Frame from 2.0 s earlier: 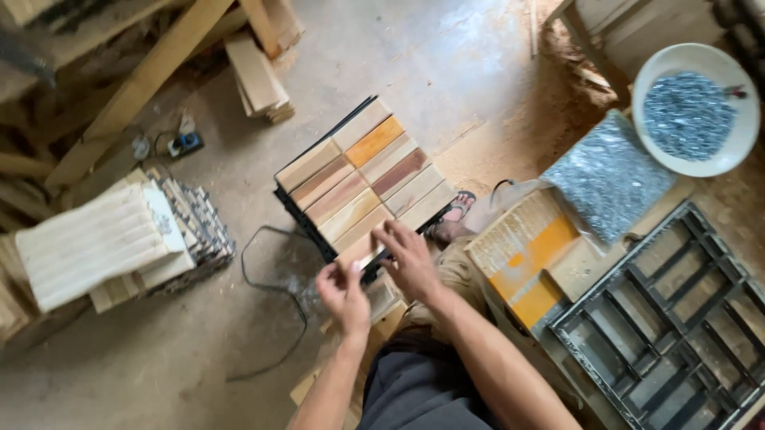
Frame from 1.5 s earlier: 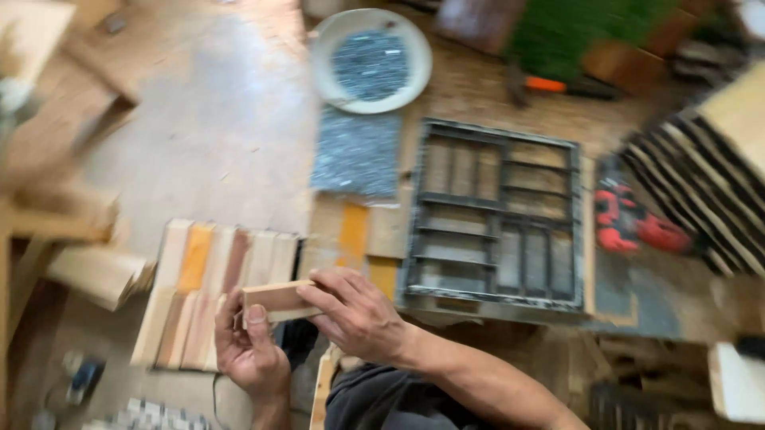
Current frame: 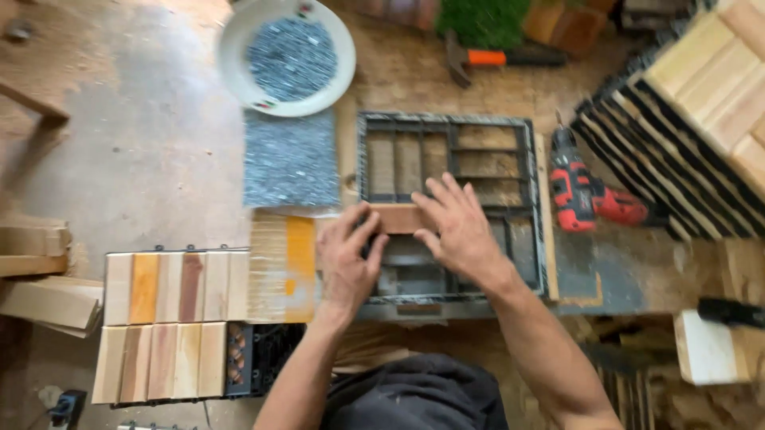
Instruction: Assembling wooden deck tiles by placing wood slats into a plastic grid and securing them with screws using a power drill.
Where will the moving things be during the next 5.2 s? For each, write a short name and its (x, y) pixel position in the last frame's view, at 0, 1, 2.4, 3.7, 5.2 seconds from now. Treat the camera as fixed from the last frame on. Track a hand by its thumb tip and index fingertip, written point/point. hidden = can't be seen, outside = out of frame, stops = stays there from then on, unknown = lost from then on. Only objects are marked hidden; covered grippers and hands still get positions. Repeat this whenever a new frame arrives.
tan wood slat: (212, 360) (196, 385) (410, 252) (411, 248) (404, 252)
left hand: (386, 236)/(378, 216) (199, 391)/(191, 392) (390, 271)/(369, 248) (397, 267)/(389, 235) (386, 278)/(374, 253)
right hand: (416, 237)/(413, 198) (220, 374)/(181, 364) (417, 269)/(424, 235) (423, 263)/(422, 235) (424, 271)/(424, 234)

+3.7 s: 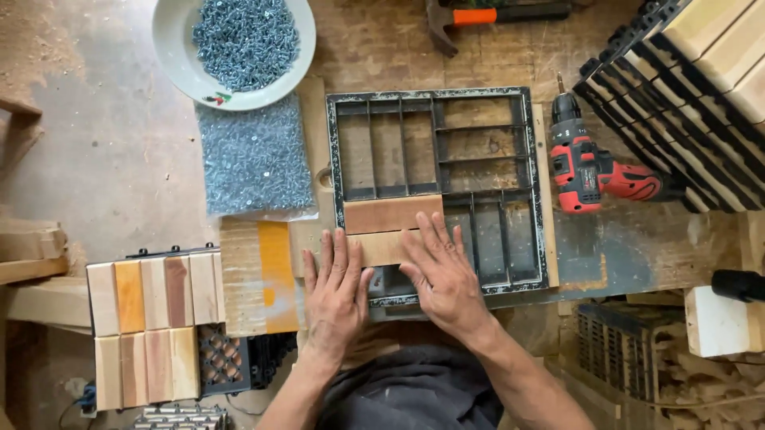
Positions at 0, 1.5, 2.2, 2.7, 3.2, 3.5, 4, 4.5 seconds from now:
pale yellow wood slat: (183, 363) (183, 363) (179, 361) (183, 358) (187, 405) outside (373, 309) (394, 285)
left hand: (373, 271)/(360, 238) (359, 286)/(344, 260) (191, 387)/(159, 394) (198, 389)/(166, 390) outside/(170, 429) outside (367, 331)/(325, 300) (384, 307)/(344, 272)
right hand: (401, 265)/(398, 235) (403, 272)/(401, 234) (196, 382)/(156, 382) (219, 364)/(176, 356) (228, 363)/(131, 403) outside (404, 321)/(390, 308) (417, 306)/(419, 271)

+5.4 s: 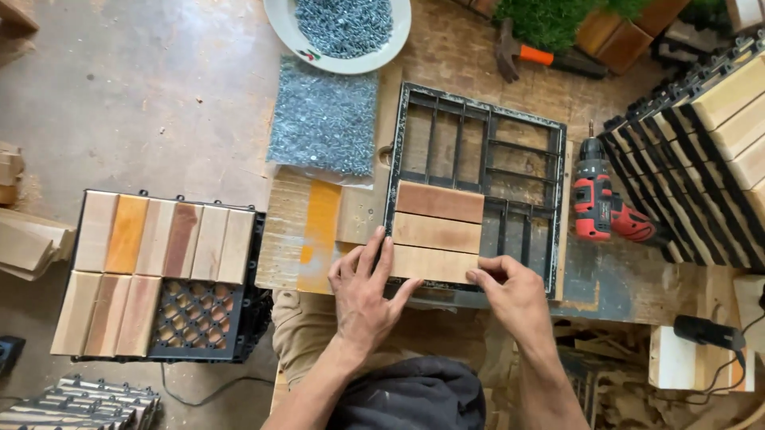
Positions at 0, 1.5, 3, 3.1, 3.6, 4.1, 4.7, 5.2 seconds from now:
pinkish wood slat: (137, 315) (131, 316) (470, 139) (473, 139) (479, 136) (477, 145) stops
brown streaked wood slat: (108, 314) (108, 314) (108, 314) (108, 314) (108, 314) (108, 314) (108, 314) (118, 353)
left hand: (424, 279)/(392, 239) (159, 335)/(117, 343) (480, 128)/(476, 96) (481, 132)/(481, 100) (486, 134)/(484, 104) (384, 175)/(380, 139) (127, 331)/(75, 335) (98, 365)/(102, 354)
right hand: (468, 273)/(476, 261) (166, 330)/(106, 324) (457, 165)/(480, 143) (460, 168)/(488, 143) (466, 175)/(488, 153) (425, 180)/(448, 150) (175, 327)/(135, 318) (147, 331)/(65, 343)

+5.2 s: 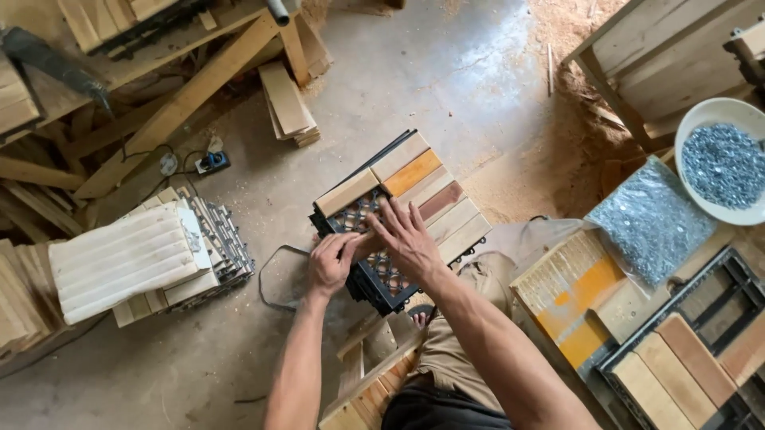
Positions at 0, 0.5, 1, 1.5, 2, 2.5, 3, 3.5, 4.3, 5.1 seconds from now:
brown streaked wood slat: (365, 244) (418, 233) (738, 327) (723, 316) (732, 318) stops
pale beige wood slat: (463, 239) (463, 239) (463, 239) (463, 239) (463, 239) (463, 239) (452, 241) (437, 242) (751, 299) (708, 296)
left hand: (358, 241)/(361, 237) (394, 225)/(386, 217) (758, 323)/outside (730, 308)/(747, 288) (679, 320)/(715, 309) (431, 252)/(418, 235) (446, 284)/(427, 253) (406, 254)/(397, 250) (750, 278)/outside (741, 290)/(744, 265)
right hand: (388, 246)/(366, 214) (447, 271)/(447, 232) (706, 344)/(758, 346) (719, 336)/(743, 332) (700, 337)/(738, 330) (472, 241)/(486, 210) (459, 244)/(472, 218) (447, 233)/(452, 213) (729, 335)/(749, 310) (712, 325)/(730, 309)

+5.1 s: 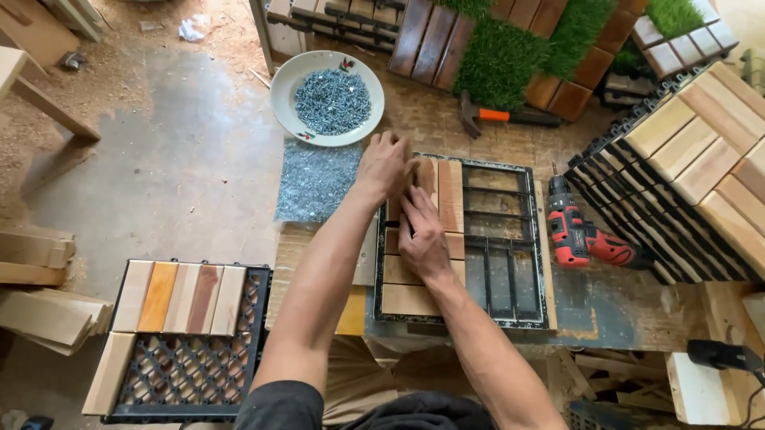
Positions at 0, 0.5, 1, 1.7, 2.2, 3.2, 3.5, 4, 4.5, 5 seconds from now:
cream and tan wood slat: (228, 301) (228, 301) (228, 301) (227, 298) (238, 328) (440, 241) (502, 223) stops
left hand: (418, 165)/(405, 149) (428, 178)/(426, 157) (425, 215)/(413, 188) (212, 349)/(194, 349) (215, 347)/(198, 356) (444, 220)/(438, 194) (490, 229)/(494, 206) (489, 234)/(488, 214) (484, 257)/(491, 218) (485, 269)/(487, 222)
right hand: (402, 215)/(399, 196) (399, 218)/(400, 197) (382, 250)/(390, 222) (186, 335)/(200, 292) (233, 312)/(258, 283) (457, 272)/(459, 241) (532, 240)/(523, 219) (522, 238)/(515, 220) (486, 250)/(508, 217) (485, 254)/(507, 219)

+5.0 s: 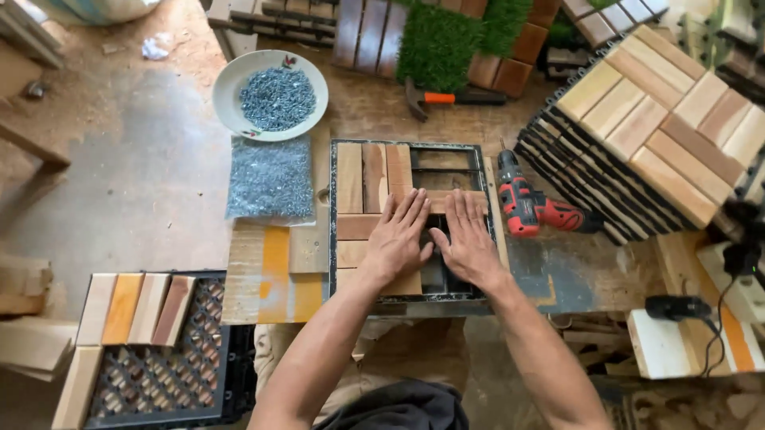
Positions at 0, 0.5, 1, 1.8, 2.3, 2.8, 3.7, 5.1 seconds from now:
dark red-brown wood slat: (173, 311) (173, 311) (173, 311) (177, 310) (190, 319) (190, 329) (437, 257) (436, 260)
left hand: (431, 248)/(429, 202) (426, 244)/(428, 200) (430, 242)/(430, 201) (179, 354)/(145, 361) (203, 341)/(155, 356) (150, 344)/(135, 347) (418, 241)/(445, 227) (437, 274)/(435, 225)
right hand: (430, 233)/(446, 197) (425, 231)/(444, 197) (425, 229)/(445, 196) (140, 342)/(155, 305) (160, 332)/(167, 292) (164, 328)/(164, 308) (432, 298)/(448, 268) (428, 291)/(441, 270)

